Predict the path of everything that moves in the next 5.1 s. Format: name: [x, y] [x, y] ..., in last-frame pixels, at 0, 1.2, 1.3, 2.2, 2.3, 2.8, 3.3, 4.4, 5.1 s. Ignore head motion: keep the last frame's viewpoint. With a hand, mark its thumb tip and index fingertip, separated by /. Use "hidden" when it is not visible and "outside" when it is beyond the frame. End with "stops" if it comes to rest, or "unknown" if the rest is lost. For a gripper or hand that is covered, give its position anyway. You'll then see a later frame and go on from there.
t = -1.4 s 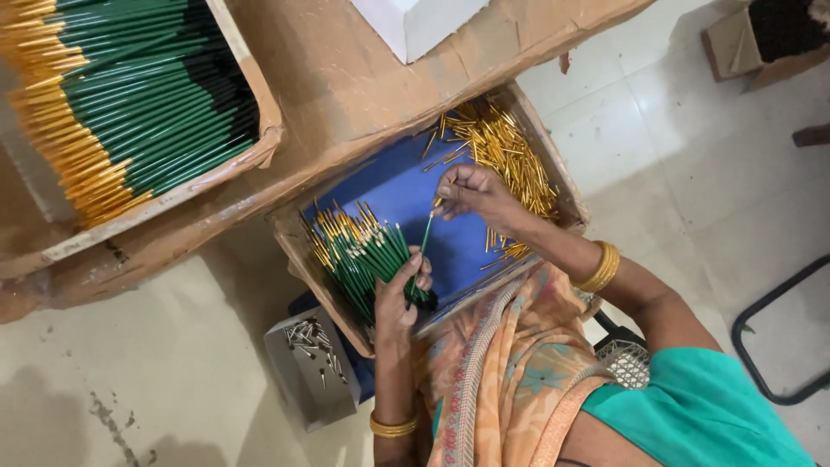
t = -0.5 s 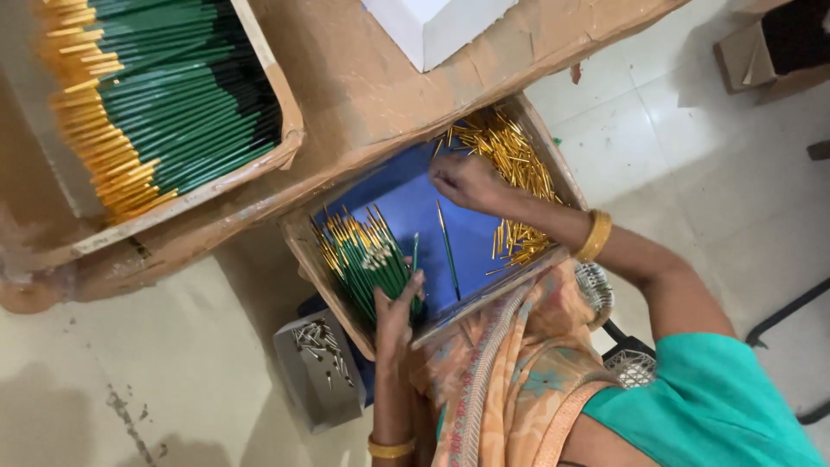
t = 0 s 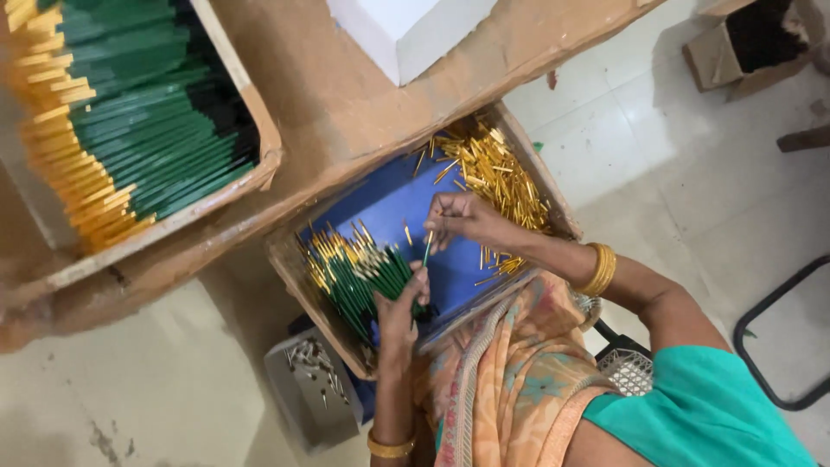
bundle of green brush handles: [390, 278] [399, 282] [412, 281] [391, 283] [418, 285] [362, 302] [382, 284] [392, 268] [447, 266]
green paintbrush: hidden hidden hidden [425, 251] [423, 249] [392, 256] hidden hidden hidden
left hand: [423, 272]/[421, 264] [430, 271]/[421, 268] [427, 279]/[422, 275] [424, 270]/[420, 266] [424, 281]/[420, 280] [387, 299]/[380, 293] [414, 284]/[416, 272] [421, 269]/[420, 259] [444, 279]/[437, 263]
right hand: [430, 223]/[432, 227] [435, 226]/[439, 229] [430, 233]/[436, 235] [427, 219]/[434, 219] [426, 218]/[433, 220] [454, 230]/[446, 224] [434, 215]/[432, 218] [433, 198]/[432, 199] [450, 167]/[429, 148]

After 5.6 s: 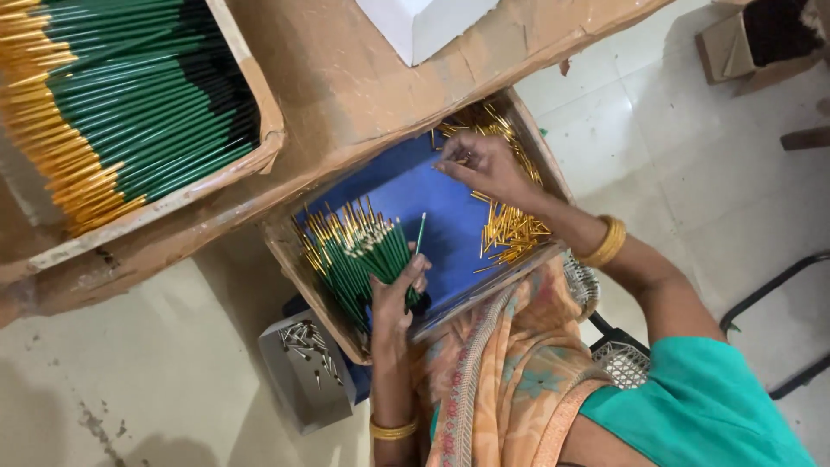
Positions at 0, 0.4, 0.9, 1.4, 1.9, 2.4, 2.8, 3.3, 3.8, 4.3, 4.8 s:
bundle of green brush handles: [388, 257] [396, 258] [393, 271] [384, 259] [382, 262] [388, 255] [417, 259] [378, 271] [390, 255] [390, 272] [385, 258]
green paintbrush: hidden hidden hidden [414, 236] [413, 244] [426, 240] [436, 229] [450, 248] [450, 248] [450, 248] hidden
green paintbrush: hidden hidden hidden hidden hidden hidden hidden [401, 252] [424, 242] [426, 253] hidden
left hand: [420, 257]/[417, 247] [421, 259]/[425, 249] [415, 275]/[410, 272] [416, 258]/[410, 249] [412, 258]/[406, 247] [417, 255]/[422, 246] [430, 257]/[428, 250] [405, 271]/[407, 266] [418, 258]/[420, 248] [411, 274]/[394, 271] [411, 261]/[414, 247]
right hand: [444, 167]/[448, 160] [446, 193]/[444, 198] [460, 168]/[446, 156] [455, 155]/[442, 146] [445, 161]/[449, 165] [443, 190]/[439, 191] [439, 202]/[439, 207] [448, 143]/[458, 151] [439, 195]/[438, 198] [432, 152]/[422, 137] [432, 193]/[431, 197]

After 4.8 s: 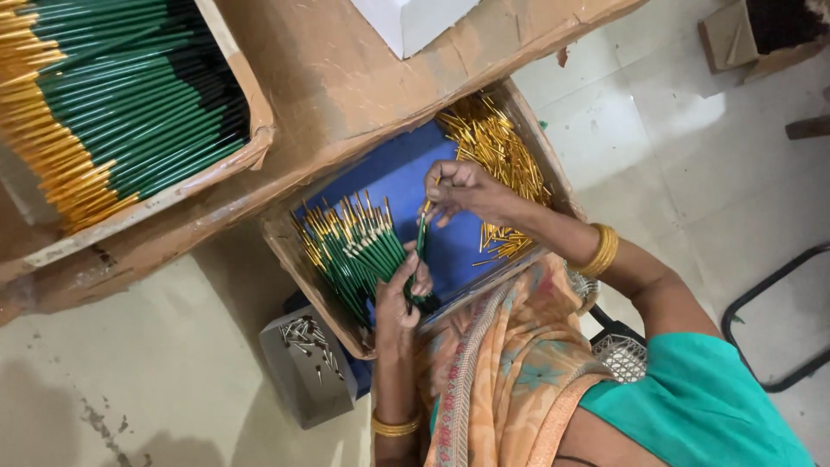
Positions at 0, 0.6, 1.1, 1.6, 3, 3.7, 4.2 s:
bundle of green brush handles: [386, 256] [402, 273] [381, 264] [393, 254] [387, 257] [391, 274] [379, 260]
green paintbrush: [421, 236] [435, 248] [435, 248] hidden hidden hidden hidden
green paintbrush: hidden hidden [406, 244] [431, 236] hidden hidden hidden
left hand: [412, 258]/[416, 244] [421, 274]/[416, 266] [411, 260]/[410, 252] [423, 255]/[425, 243] [415, 257]/[423, 245] [410, 273]/[405, 269] [409, 258]/[408, 244]
right hand: [432, 189]/[432, 193] [457, 159]/[455, 154] [464, 131]/[459, 115] [445, 191]/[444, 193] [439, 192]/[436, 192] [460, 176]/[453, 164] [435, 188]/[437, 185]

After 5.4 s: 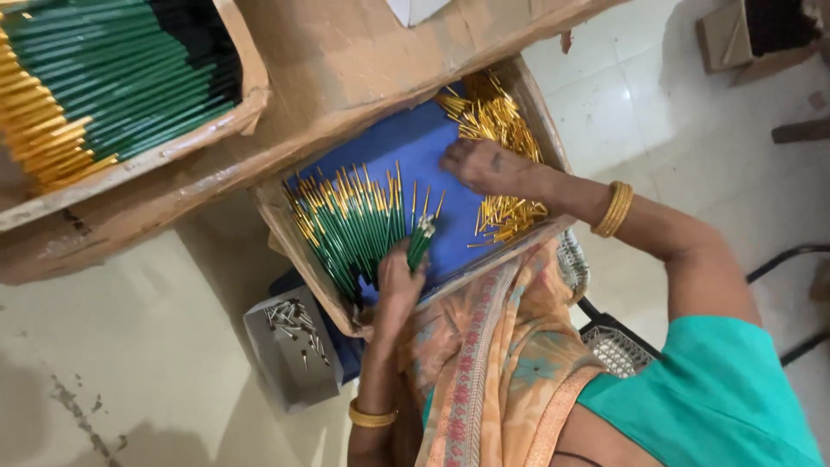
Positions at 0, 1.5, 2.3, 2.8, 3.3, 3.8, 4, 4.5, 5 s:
bundle of green brush handles: [420, 243] [377, 249] [383, 255] [378, 238] [388, 241] [377, 248] [379, 236] [401, 239] [377, 248]
green paintbrush: hidden hidden hidden [411, 218] [429, 215] hidden hidden hidden hidden
green paintbrush: hidden hidden hidden hidden hidden hidden [411, 213] [430, 215] [441, 227]
left hand: [424, 256]/[422, 244] [409, 246]/[406, 231] [403, 258]/[401, 249] [409, 238]/[386, 240] [424, 235]/[421, 226] [403, 245]/[381, 228] [411, 235]/[408, 219] [424, 237]/[422, 229] [403, 248]/[404, 238]
right hand: [467, 174]/[446, 158] [432, 163]/[436, 158] [446, 128]/[449, 120] [454, 126]/[448, 119] [433, 184]/[435, 189] [459, 124]/[462, 134] [437, 142]/[437, 142] [431, 185]/[438, 190] [455, 131]/[453, 133]

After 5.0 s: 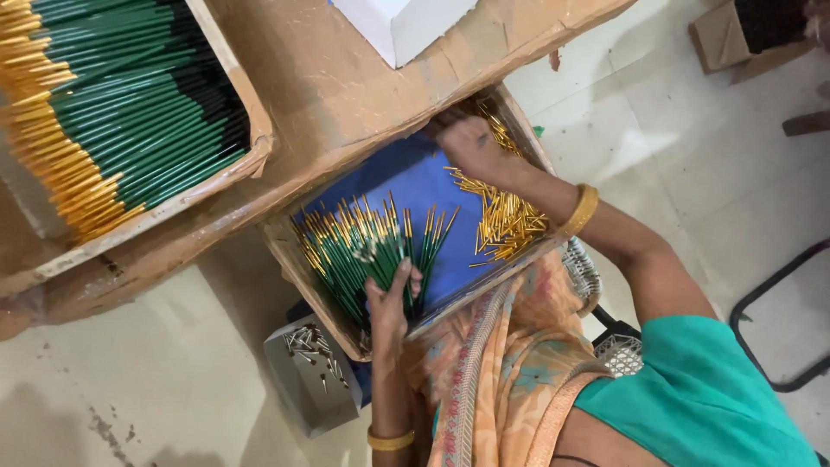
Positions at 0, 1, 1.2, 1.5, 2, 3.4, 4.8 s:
bundle of green brush handles: [381, 265] [384, 253] [386, 257] [407, 261] [378, 253] stops
green paintbrush: hidden [418, 232] [423, 229] [432, 218] hidden hidden hidden
left hand: [406, 262]/[407, 253] [410, 251]/[417, 237] [420, 250]/[419, 237] [417, 260]/[408, 247] [406, 250]/[389, 245] [411, 254]/[414, 244] [404, 256]/[386, 238]
right hand: [451, 146]/[449, 148] [430, 186]/[430, 190] [426, 201]/[430, 204] [449, 164]/[440, 156] [425, 165]/[424, 164] [428, 192]/[429, 196] [442, 155]/[428, 147]

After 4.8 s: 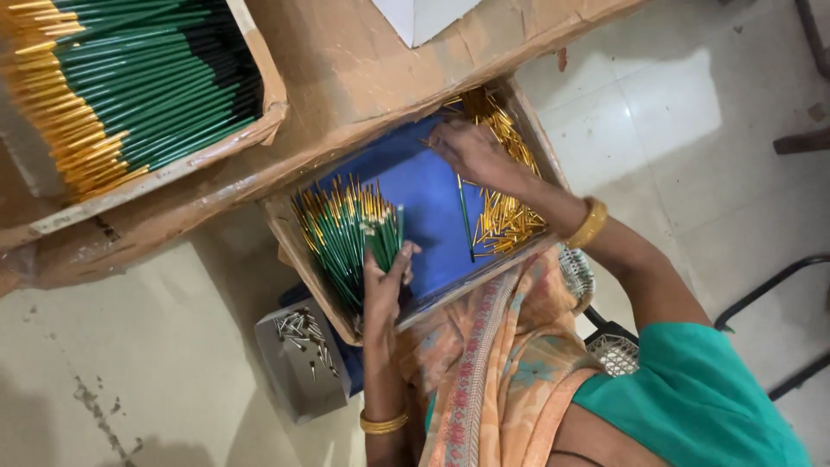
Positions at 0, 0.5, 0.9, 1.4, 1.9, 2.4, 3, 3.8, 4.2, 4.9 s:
bundle of green brush handles: [384, 243] [387, 245] [392, 260] [384, 242] [410, 249] [377, 249] [394, 261] [388, 246] [388, 259] [393, 240]
green paintbrush: [401, 228] [428, 223] [423, 239] [423, 239] hidden hidden hidden hidden hidden hidden
green paintbrush: hidden hidden hidden hidden hidden hidden hidden [426, 228] [428, 191] [428, 191]
left hand: [408, 245]/[390, 226] [421, 242]/[422, 233] [409, 271]/[407, 257] [413, 245]/[415, 231] [409, 258]/[401, 242] [404, 246]/[409, 235] [398, 266]/[392, 255] [419, 247]/[421, 234] [405, 261]/[402, 246] [421, 245]/[424, 232]
right hand: [452, 147]/[439, 138] [434, 191]/[436, 195] [434, 164]/[438, 161] [434, 170]/[433, 171] [421, 190]/[430, 194] [422, 179]/[420, 180] [439, 159]/[432, 145] [434, 194]/[434, 198] [454, 133]/[455, 137] [441, 181]/[439, 181]

